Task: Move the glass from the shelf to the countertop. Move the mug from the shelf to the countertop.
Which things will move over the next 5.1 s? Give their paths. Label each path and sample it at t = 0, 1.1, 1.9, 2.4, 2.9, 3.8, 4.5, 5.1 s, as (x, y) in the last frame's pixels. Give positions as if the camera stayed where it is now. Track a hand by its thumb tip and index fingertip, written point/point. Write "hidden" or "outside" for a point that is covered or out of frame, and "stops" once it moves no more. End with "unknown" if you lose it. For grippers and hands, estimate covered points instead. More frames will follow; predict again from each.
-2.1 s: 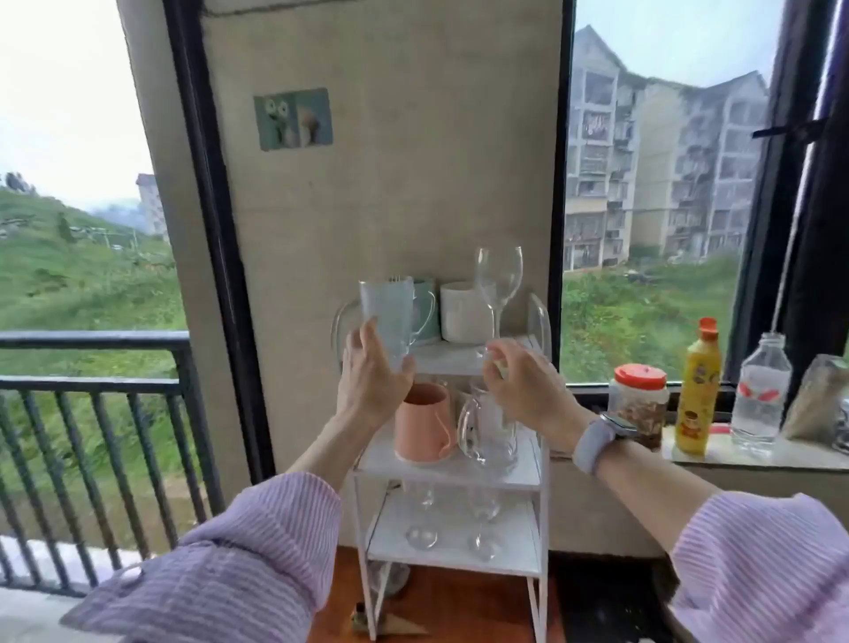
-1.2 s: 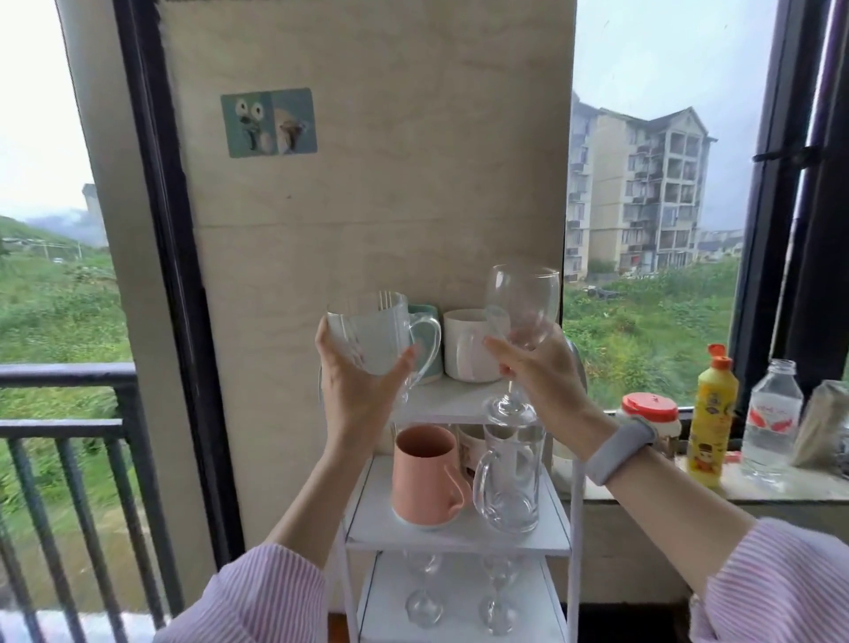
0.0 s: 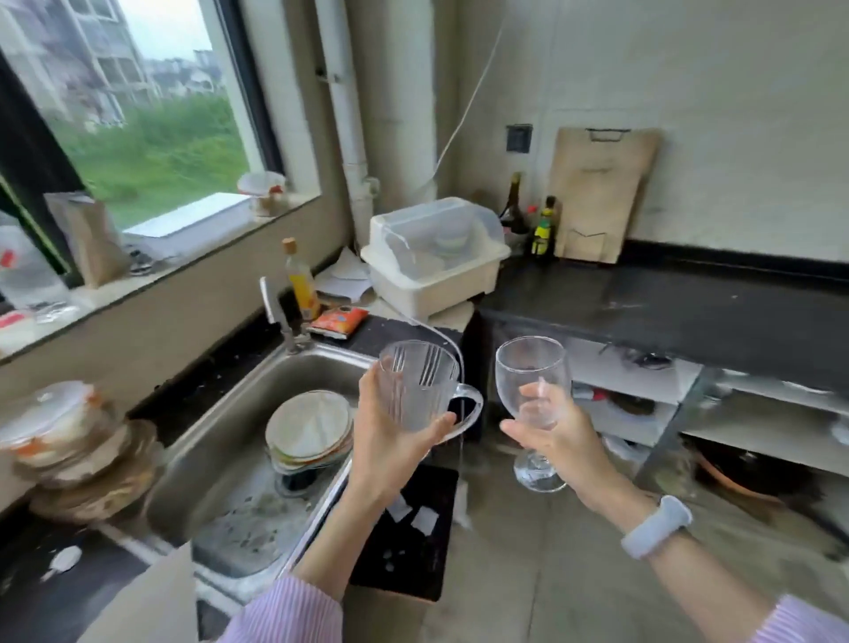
ribbed clear glass mug: (418, 384) (702, 195) (674, 240) stops
clear wine glass: (535, 398) (770, 217) (719, 242) (715, 241) stops
left hand: (465, 413)/(411, 357) (716, 211)/(690, 184) (685, 251)/(662, 235) (682, 253)/(659, 237) (674, 256)/(648, 241) (539, 231)/(517, 230) outside unknown
right hand: (505, 420)/(520, 388) (743, 229)/(759, 223) (700, 251)/(709, 252) (698, 250)/(705, 248) (705, 259)/(711, 260) (563, 219)/(550, 220) (208, 493)/(184, 523) unknown

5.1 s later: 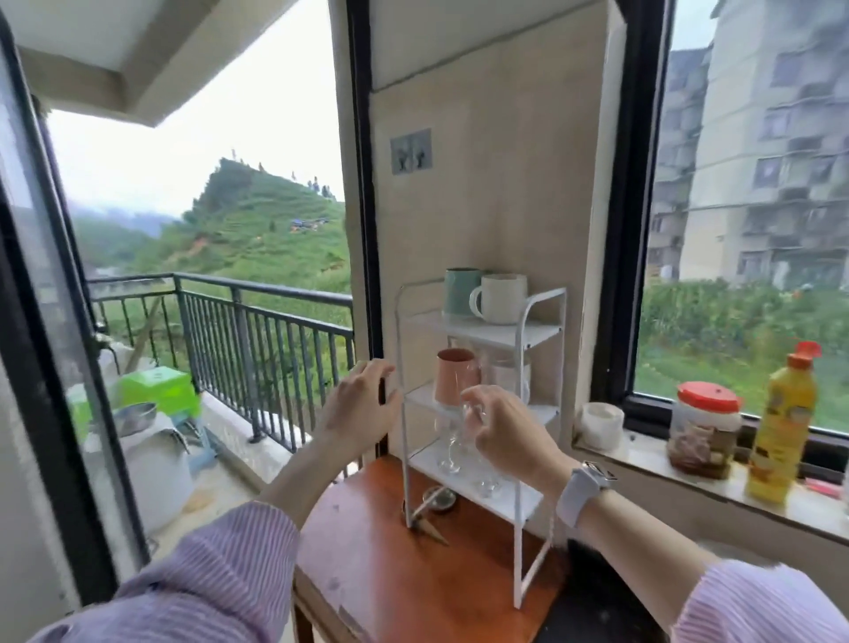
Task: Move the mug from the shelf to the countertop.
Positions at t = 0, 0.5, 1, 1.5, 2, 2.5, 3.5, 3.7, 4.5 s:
teal ceramic mug: (462, 292) (462, 292) (458, 287) (445, 293) (416, 332) (629, 598) hidden hidden hidden
white mug with dark print: (501, 298) (501, 298) (498, 291) (488, 300) (461, 327) outside hidden hidden hidden
left hand: (398, 389)/(392, 368) (435, 294)/(434, 288) (464, 287)/(463, 294) (440, 283)/(436, 298) (406, 334)/(399, 349) (604, 593)/(566, 616) unknown
right hand: (469, 408)/(462, 396) (474, 301)/(474, 311) (477, 295)/(468, 305) (486, 295)/(487, 300) (459, 342)/(454, 367) outside unknown

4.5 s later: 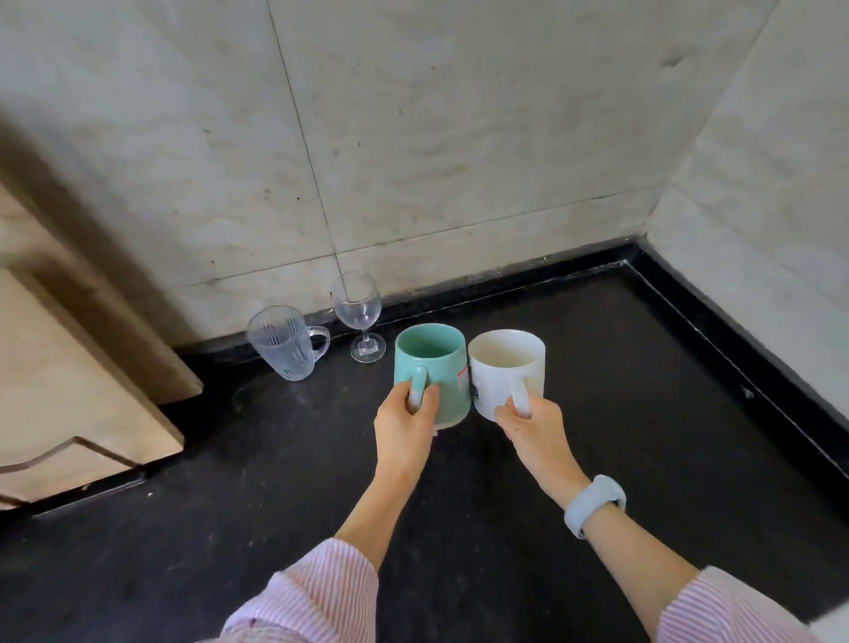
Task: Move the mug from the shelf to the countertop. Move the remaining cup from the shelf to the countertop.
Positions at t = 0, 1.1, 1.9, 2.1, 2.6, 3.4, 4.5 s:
teal ceramic mug: (432, 373) (414, 322) stops
white mug with dark print: (507, 373) (470, 307) stops
left hand: (431, 388)/(427, 409) (425, 348)/(424, 354) (105, 490)/(87, 459) outside unknown
right hand: (500, 412)/(518, 425) (465, 342)/(474, 347) (221, 438)/(217, 411) outside unknown

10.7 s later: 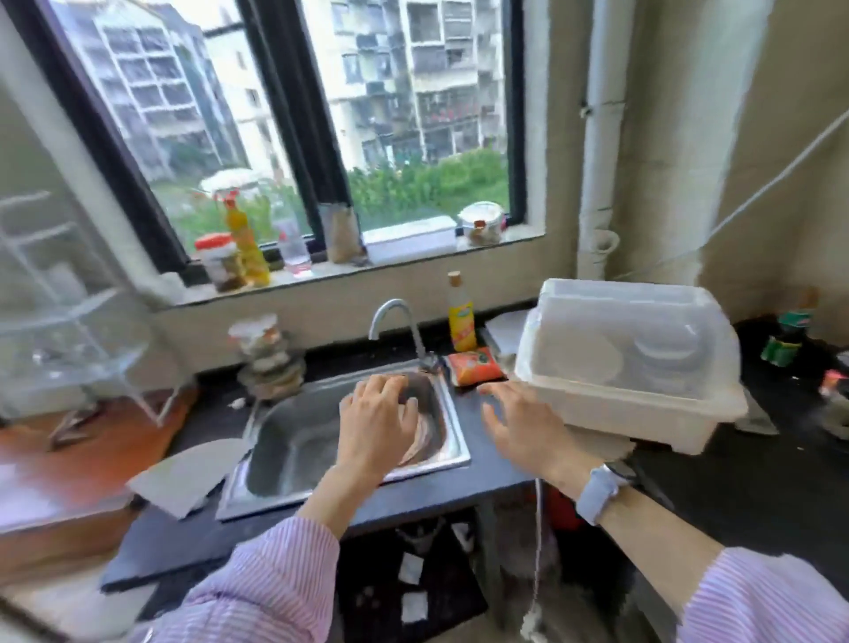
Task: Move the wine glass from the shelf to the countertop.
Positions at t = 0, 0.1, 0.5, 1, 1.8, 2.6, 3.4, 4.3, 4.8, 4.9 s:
faceted clear glass mug: hidden hidden (1, 286) (1, 286) (1, 286) outside outside (371, 456) outside outside
white mug with orange print: hidden hidden (54, 283) (54, 283) (54, 283) (50, 285) (22, 330) (387, 555) outside outside
left hand: (423, 399)/(416, 387) (290, 423)/(281, 409) outside outside outside outside/(4, 291) outside (382, 456)/(334, 449) outside outside
right hand: (496, 403)/(488, 384) (367, 422)/(359, 401) (70, 456)/(68, 443) outside (29, 301)/(47, 275) (33, 285)/(47, 286) (8, 340)/(12, 360) (372, 586)/outside outside outside

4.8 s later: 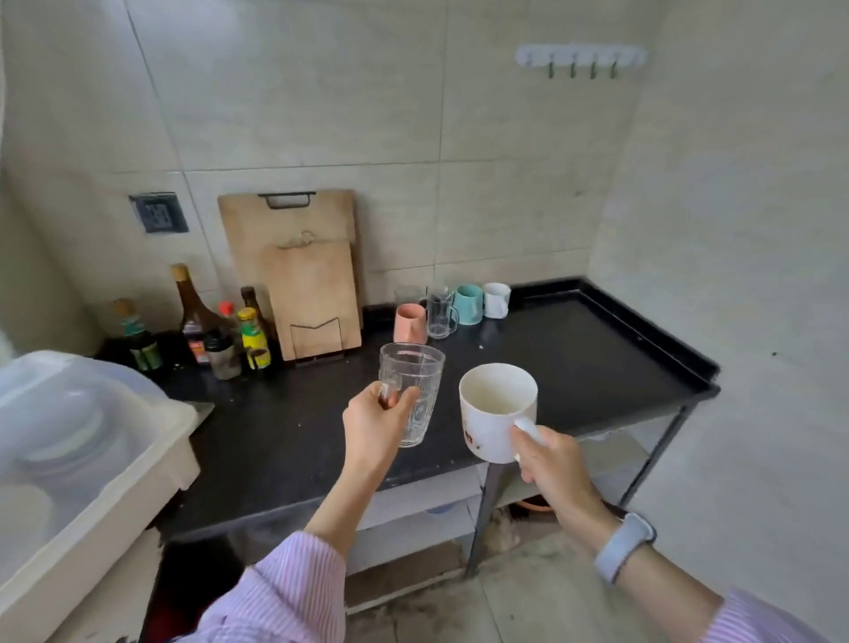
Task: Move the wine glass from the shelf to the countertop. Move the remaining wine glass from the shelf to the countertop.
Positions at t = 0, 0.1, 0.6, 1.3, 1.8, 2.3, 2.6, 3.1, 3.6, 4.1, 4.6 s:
faceted clear glass mug: (410, 394) (425, 369) (470, 334) (473, 309) (476, 308) (467, 309) (468, 309) (468, 309) hidden hidden hidden
white mug with orange print: (497, 412) (512, 387) (519, 336) (500, 312) (500, 313) (502, 311) (503, 307) (503, 307) hidden hidden hidden
left hand: (409, 388)/(390, 417) (428, 363)/(414, 383) (471, 333)/(465, 343) (478, 316)/(474, 321) (486, 319)/(488, 322) (486, 316)/(490, 322) (488, 321)/(482, 316) (384, 313)/(375, 308) outside unknown
right hand: (513, 428)/(525, 458) (527, 401)/(535, 424) (526, 344)/(524, 352) (507, 321)/(513, 323) (510, 323)/(507, 326) (513, 316)/(517, 321) (515, 310)/(518, 299) (413, 301)/(405, 302) (104, 568)/(76, 583) unknown

